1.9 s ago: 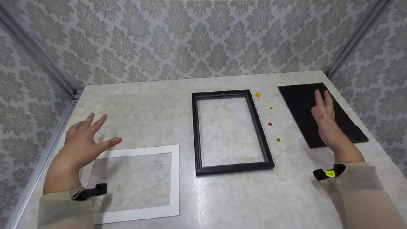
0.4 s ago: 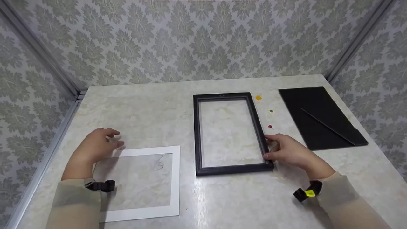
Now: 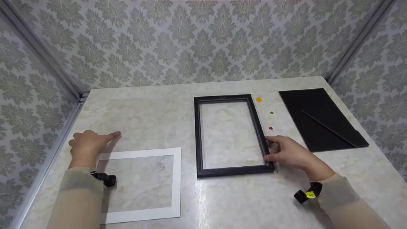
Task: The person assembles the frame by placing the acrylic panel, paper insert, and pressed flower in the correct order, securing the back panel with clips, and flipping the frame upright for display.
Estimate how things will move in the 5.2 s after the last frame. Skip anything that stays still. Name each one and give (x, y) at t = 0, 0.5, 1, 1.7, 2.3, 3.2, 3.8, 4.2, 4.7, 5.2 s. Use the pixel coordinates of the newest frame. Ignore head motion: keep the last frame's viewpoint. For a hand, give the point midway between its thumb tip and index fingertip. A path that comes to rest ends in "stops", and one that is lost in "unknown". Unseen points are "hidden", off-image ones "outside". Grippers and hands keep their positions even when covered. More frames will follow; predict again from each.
clear acrylic panel: (140, 121) (136, 121) (135, 119) (138, 115) (144, 114) (157, 113) (173, 118) (190, 119) (208, 124) (223, 128)
left hand: (102, 134) (104, 134) (94, 121) (96, 120) (87, 117) (102, 104) (125, 105) (144, 103) (165, 103) (186, 104)

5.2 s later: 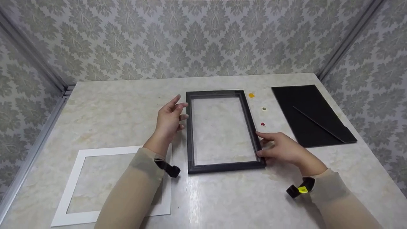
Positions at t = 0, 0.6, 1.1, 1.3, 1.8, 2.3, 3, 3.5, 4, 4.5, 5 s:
clear acrylic panel: (215, 123) (222, 126) stops
left hand: (177, 99) (185, 98) (187, 97) (187, 98) (187, 97) (187, 97) (191, 108) (190, 113) (189, 113) (182, 115) (137, 118)

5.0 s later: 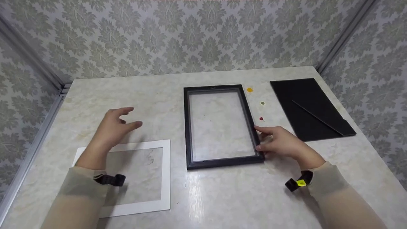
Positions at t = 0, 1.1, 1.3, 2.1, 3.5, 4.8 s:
white paper mat insert: (117, 176) (118, 181) (117, 180) (118, 176) (186, 99) (215, 114)
left hand: (135, 114) (92, 153) (88, 156) (84, 152) (146, 118) (186, 131)

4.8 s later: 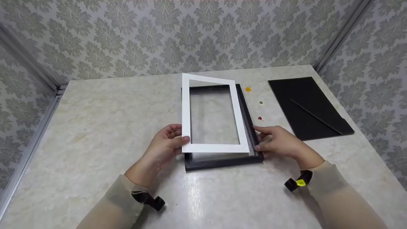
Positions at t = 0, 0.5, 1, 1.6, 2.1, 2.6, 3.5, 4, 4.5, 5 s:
white paper mat insert: (213, 114) (218, 120) stops
white pressed daisy: hidden hidden hidden (268, 134) (268, 133) (269, 134) (244, 107) (227, 100) stops
right hand: (250, 137) (250, 136) (253, 134) (267, 129) (267, 134) (267, 133) (240, 109) (225, 101) (232, 98) (255, 111)

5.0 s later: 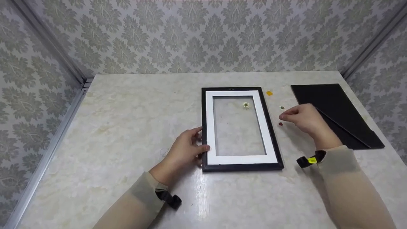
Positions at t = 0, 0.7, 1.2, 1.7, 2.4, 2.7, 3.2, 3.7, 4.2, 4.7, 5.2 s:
red-centred pressed flower: (280, 124) (280, 124) (280, 125) (276, 116) (230, 107) stops
right hand: (276, 116) (280, 126) (280, 126) (274, 119) (230, 110) (229, 109) (254, 100) (277, 99) (278, 106) stops

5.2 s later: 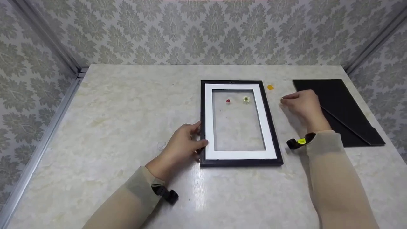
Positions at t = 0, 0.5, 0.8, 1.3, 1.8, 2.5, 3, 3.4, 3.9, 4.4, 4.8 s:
white pressed daisy: (281, 101) (261, 111) (252, 119) (243, 122) stops
orange pressed flower: (270, 87) (270, 87) (270, 87) (270, 87) (270, 87) (270, 87) (270, 88) (272, 89) (273, 90) (261, 87) (235, 102)
right hand: (278, 99) (257, 110) (247, 119) (239, 119) (257, 86) (267, 85) (265, 88) (267, 89) (269, 89) (257, 86) (232, 102)

